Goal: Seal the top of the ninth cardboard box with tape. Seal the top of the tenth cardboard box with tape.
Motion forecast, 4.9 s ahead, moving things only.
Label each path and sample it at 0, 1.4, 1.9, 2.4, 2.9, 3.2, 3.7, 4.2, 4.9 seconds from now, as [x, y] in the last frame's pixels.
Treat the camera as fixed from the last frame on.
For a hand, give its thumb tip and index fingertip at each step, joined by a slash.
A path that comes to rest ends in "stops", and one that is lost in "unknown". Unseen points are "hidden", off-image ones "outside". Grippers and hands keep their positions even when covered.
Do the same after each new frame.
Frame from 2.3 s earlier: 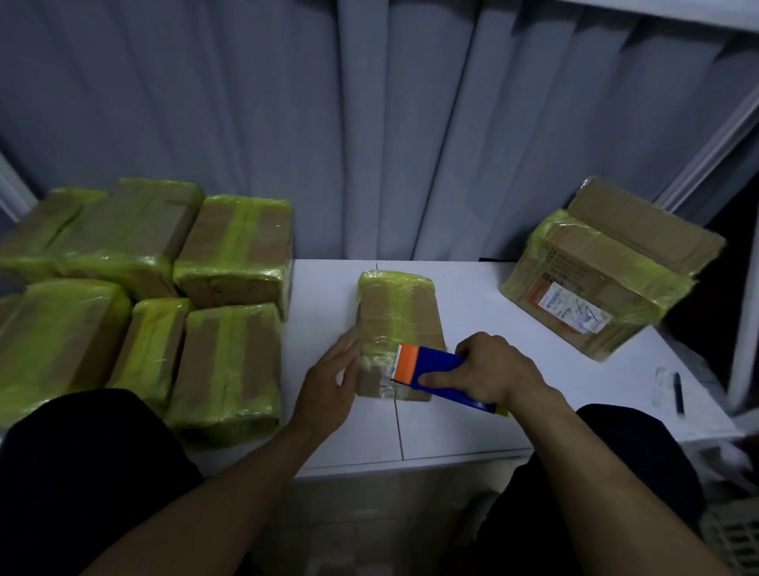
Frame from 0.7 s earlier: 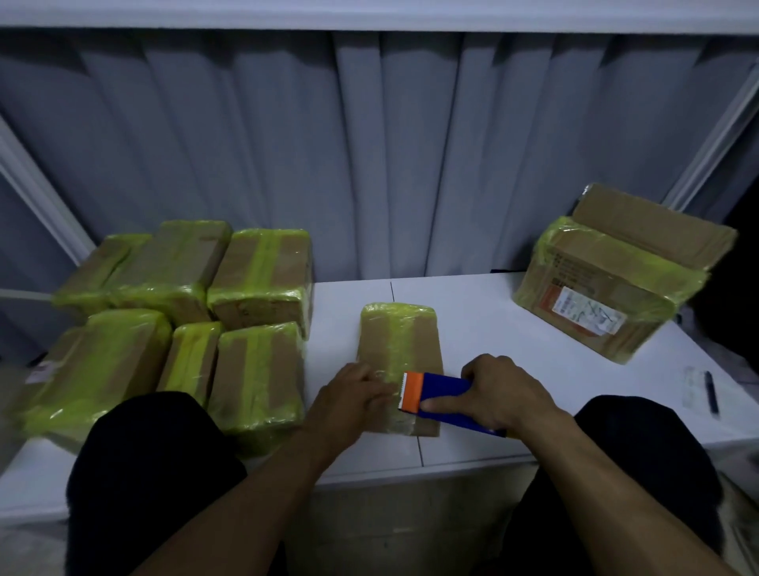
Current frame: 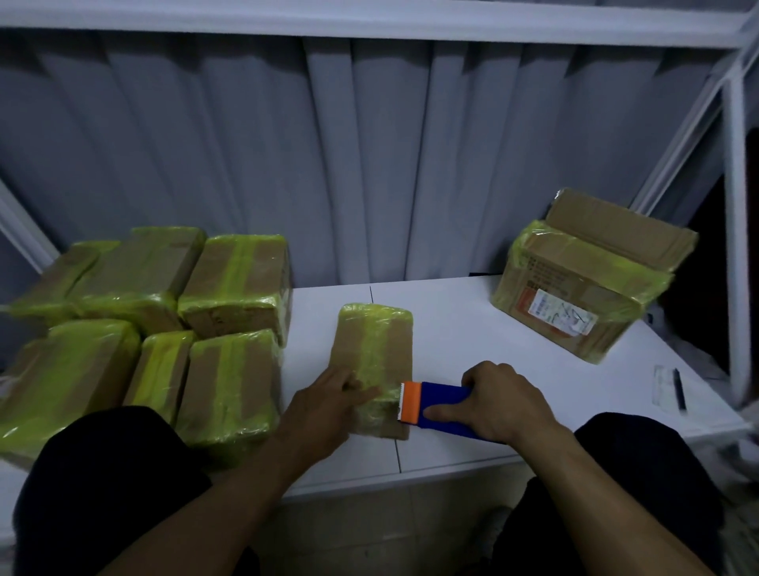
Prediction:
blue and orange tape dispenser: [444, 407] [448, 415] [439, 414] [425, 413] [425, 399] [439, 376] [414, 310] [402, 291] [602, 267]
small taped cardboard box: [372, 366] [362, 360] [363, 361] [362, 360] [361, 359] [357, 352] [350, 327] [318, 280] [317, 274]
larger cardboard box with white label: [585, 285] [585, 285] [585, 285] [585, 285] [585, 285] [585, 285] [585, 285] [585, 285] [596, 271]
left hand: [358, 412]/[378, 386] [355, 392]/[368, 380] [372, 397]/[369, 393] [378, 401]/[368, 385] [378, 395]/[377, 380] [380, 399]/[367, 368] [357, 359]/[355, 350] [318, 312]/[319, 277] [549, 250]/[557, 227]
right hand: [423, 411]/[462, 395] [438, 418]/[470, 410] [422, 416]/[456, 401] [407, 414]/[440, 399] [412, 397]/[446, 391] [428, 374]/[460, 389] [392, 316]/[420, 325] [387, 292]/[408, 311] [597, 248]/[594, 278]

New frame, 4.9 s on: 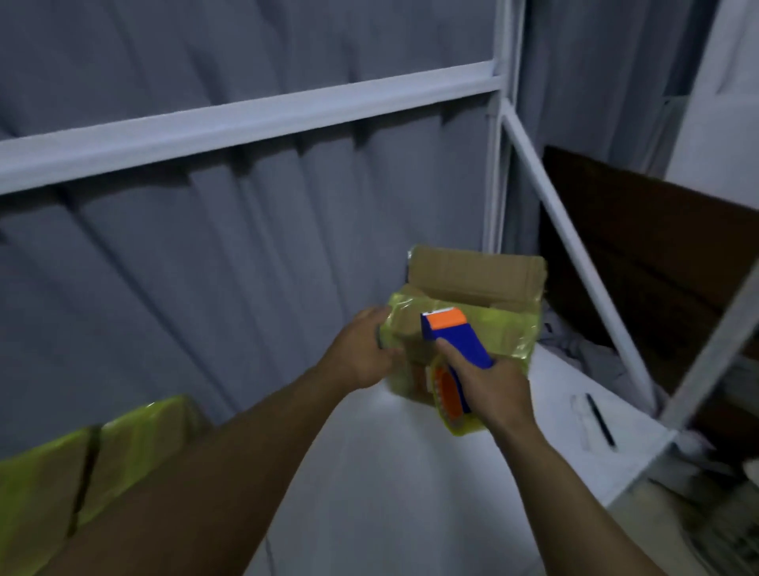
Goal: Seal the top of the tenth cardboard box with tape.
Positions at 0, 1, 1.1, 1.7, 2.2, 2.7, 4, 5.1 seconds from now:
blue and orange tape dispenser: [458, 356] [396, 359] [383, 398] outside outside outside outside outside
larger cardboard box with white label: [468, 333] [404, 427] [382, 462] outside outside outside outside outside
left hand: [401, 346]/[401, 314] [337, 432]/[325, 430] [314, 487]/[299, 491] outside outside/[67, 534] outside outside outside
right hand: [442, 339]/[457, 368] [381, 336]/[391, 362] [364, 370]/[375, 398] outside outside outside outside outside

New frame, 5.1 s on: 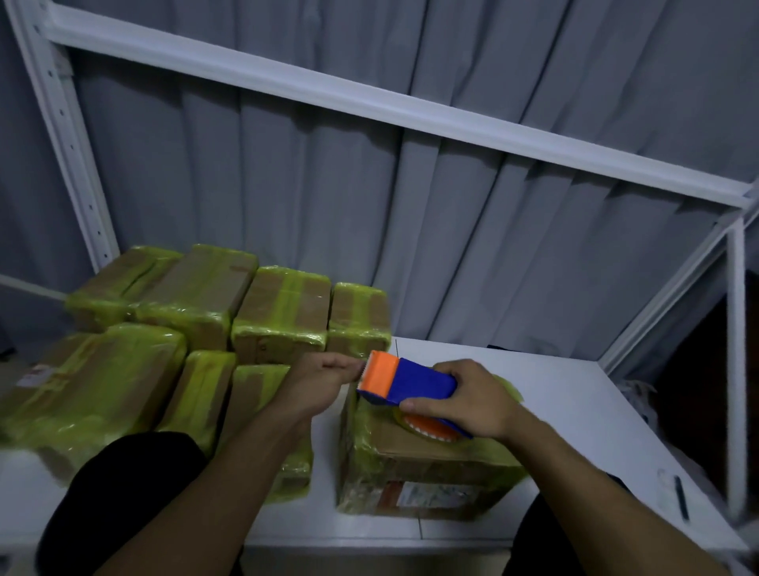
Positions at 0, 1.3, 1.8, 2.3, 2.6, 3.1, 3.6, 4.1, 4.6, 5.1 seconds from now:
blue and orange tape dispenser: [415, 390] [435, 386] [434, 391] [430, 394] [431, 395] [440, 385] [467, 395] [439, 388] [482, 392] [471, 395]
larger cardboard box with white label: [425, 451] [425, 451] [438, 437] [437, 436] [449, 434] [464, 428] [472, 428] [456, 421] [464, 421] [463, 421]
left hand: [361, 365]/[366, 364] [322, 417]/[325, 419] [347, 428]/[361, 435] [362, 395]/[371, 416] [390, 424]/[382, 391] [396, 434]/[393, 369] [392, 428]/[391, 370] [399, 433]/[378, 370] [396, 437]/[378, 367] [435, 426]/[411, 369]
right hand: [401, 403]/[423, 398] [415, 389]/[430, 372] [411, 395]/[430, 384] [404, 391]/[429, 388] [422, 378]/[437, 390] [442, 366]/[444, 382] [460, 377]/[471, 390] [431, 365]/[447, 385] [475, 367]/[486, 384] [463, 370]/[474, 384]

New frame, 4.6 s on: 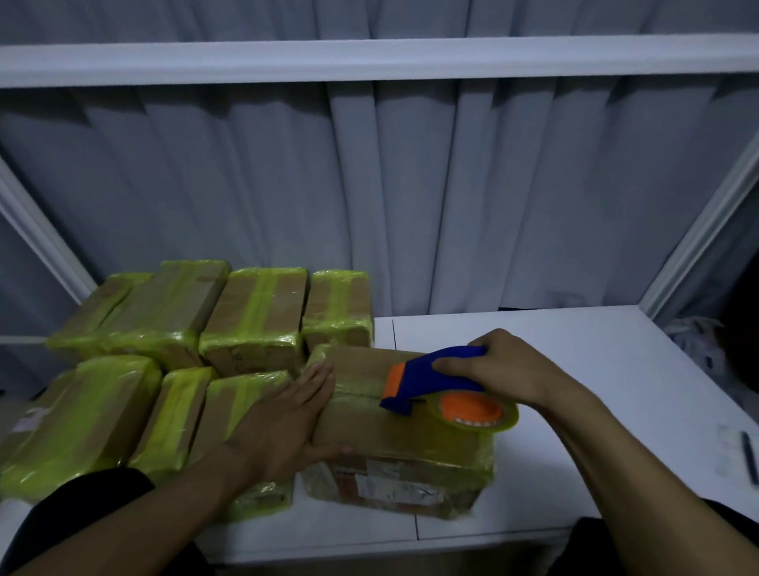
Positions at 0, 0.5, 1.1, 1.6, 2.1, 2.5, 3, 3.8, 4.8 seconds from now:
blue and orange tape dispenser: [445, 384] [437, 387] [436, 387] [444, 390] [481, 401] [538, 407] [537, 394] [558, 407] [545, 396]
larger cardboard box with white label: [401, 432] [395, 434] [389, 428] [396, 430] [414, 434] [482, 411] [489, 393] [500, 388] [489, 360]
left hand: [351, 447]/[335, 368] [387, 432]/[371, 364] [406, 437]/[383, 369] [406, 436]/[384, 368] [422, 453]/[411, 376] [461, 408]/[466, 346] [492, 419]/[484, 349] [490, 408]/[489, 341] [485, 406]/[486, 337]
right hand: [431, 356]/[452, 372] [422, 360]/[442, 372] [432, 367]/[446, 372] [447, 369]/[453, 378] [473, 381]/[485, 389] [538, 378]/[547, 413] [535, 357]/[546, 384] [548, 372]/[569, 407] [535, 356]/[552, 389]

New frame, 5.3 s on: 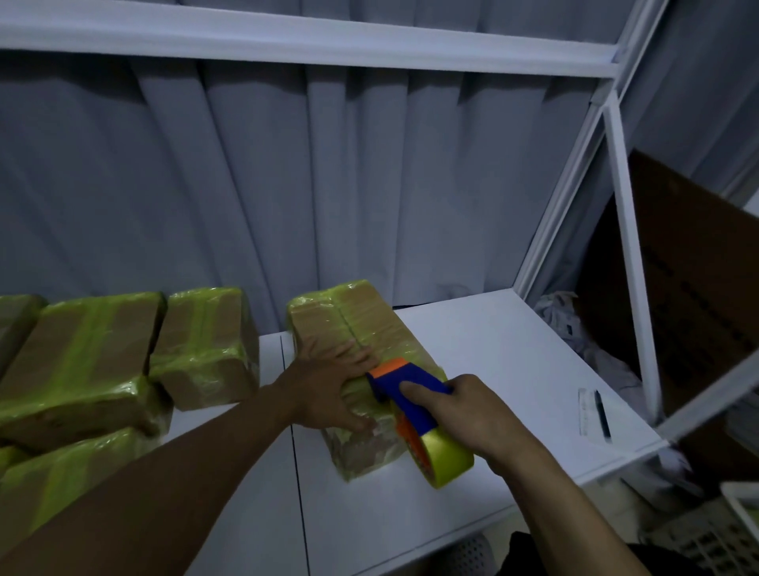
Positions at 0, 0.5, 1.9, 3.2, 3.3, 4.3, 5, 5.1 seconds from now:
blue and orange tape dispenser: [415, 411] [427, 425] [455, 495] [421, 452] [418, 451] [464, 454] [342, 531] [335, 532]
larger cardboard box with white label: [359, 373] [358, 368] [357, 363] [354, 358] [354, 357] [328, 382] [334, 385] [334, 385]
left hand: [371, 424]/[378, 351] [386, 422]/[394, 360] [394, 380]/[390, 357] [397, 377]/[390, 357] [393, 373]/[389, 357] [321, 458]/[335, 396] [234, 498]/[257, 481] [233, 500]/[253, 487]
right hand: [401, 383]/[432, 414] [421, 398]/[437, 427] [438, 457]/[466, 511] [408, 420]/[425, 451] [408, 422]/[425, 451] [439, 455]/[472, 476] [328, 573]/[351, 539] [324, 575]/[345, 540]

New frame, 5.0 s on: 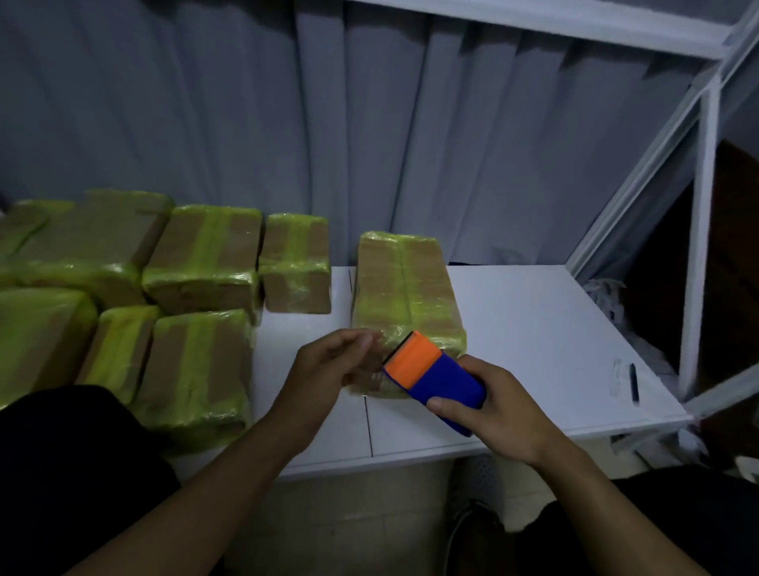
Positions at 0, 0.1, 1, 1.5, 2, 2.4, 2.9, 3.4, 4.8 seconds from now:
blue and orange tape dispenser: [436, 380] [431, 381] [423, 392] [423, 382] [410, 347] [410, 337] [408, 335] [410, 335] [460, 351]
left hand: [367, 338]/[381, 333] [364, 342]/[376, 337] [371, 359]/[379, 361] [341, 338]/[346, 336] [318, 327]/[324, 328] [330, 328]/[339, 332] [353, 326]/[354, 325] [366, 333]/[368, 308] [364, 343]/[374, 324]
right hand: [427, 402]/[440, 389] [423, 404]/[435, 390] [418, 416]/[424, 395] [418, 400]/[430, 388] [391, 362]/[435, 351] [389, 340]/[435, 334] [384, 340]/[433, 332] [387, 339]/[435, 330] [445, 356]/[486, 335]

